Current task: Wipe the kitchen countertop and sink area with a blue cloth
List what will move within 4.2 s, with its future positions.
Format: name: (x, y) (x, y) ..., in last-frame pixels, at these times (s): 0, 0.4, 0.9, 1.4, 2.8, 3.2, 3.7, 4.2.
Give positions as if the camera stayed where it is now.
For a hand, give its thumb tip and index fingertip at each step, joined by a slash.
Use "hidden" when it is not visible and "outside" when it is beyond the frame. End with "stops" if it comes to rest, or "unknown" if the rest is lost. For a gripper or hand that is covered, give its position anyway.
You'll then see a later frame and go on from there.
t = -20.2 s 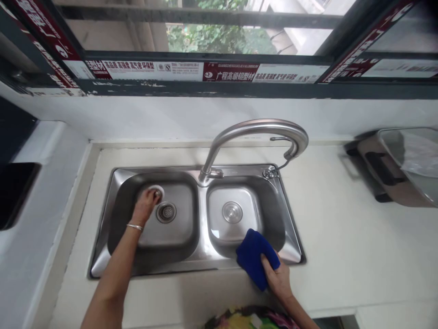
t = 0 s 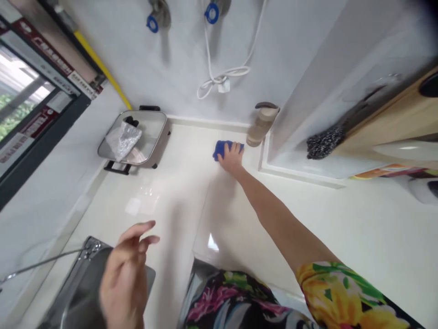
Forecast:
blue cloth: (227, 150) (220, 137) (195, 193) (162, 213) (180, 133) (173, 147) (167, 161) (164, 194)
left hand: (143, 240)/(148, 236) (147, 238)/(137, 230) (135, 230)/(124, 226) (138, 235)/(126, 228) (137, 231)/(127, 227) (137, 230)/(127, 226) (138, 232)/(127, 227) (137, 234)/(126, 229)
right hand: (219, 155)/(227, 144) (212, 142)/(220, 132) (190, 203)/(193, 187) (157, 226)/(157, 208) (171, 134)/(178, 127) (164, 152)/(167, 144) (160, 168)/(160, 160) (160, 202)/(157, 189)

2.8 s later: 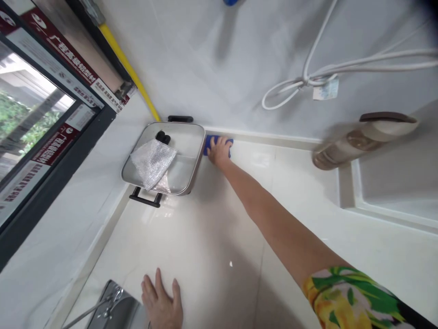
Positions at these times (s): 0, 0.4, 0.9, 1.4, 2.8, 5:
blue cloth: (217, 146) (210, 165) (203, 183) (203, 230) (138, 265) (340, 291)
left hand: (172, 283)/(157, 272) (172, 283)/(157, 272) (172, 284)/(157, 274) (172, 287)/(157, 277) (166, 294)/(154, 283) unknown
right hand: (207, 147)/(214, 139) (199, 171)/(202, 160) (196, 193)/(194, 181) (198, 241)/(193, 221) (143, 277)/(129, 266) (325, 304)/(333, 277)

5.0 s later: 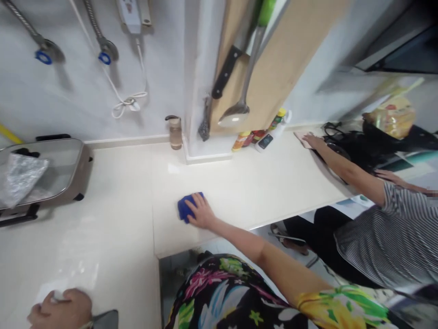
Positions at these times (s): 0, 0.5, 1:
blue cloth: (191, 207) (259, 205) (223, 224)
right hand: (188, 217)/(187, 202) (253, 209)/(259, 198) (219, 233)/(222, 216)

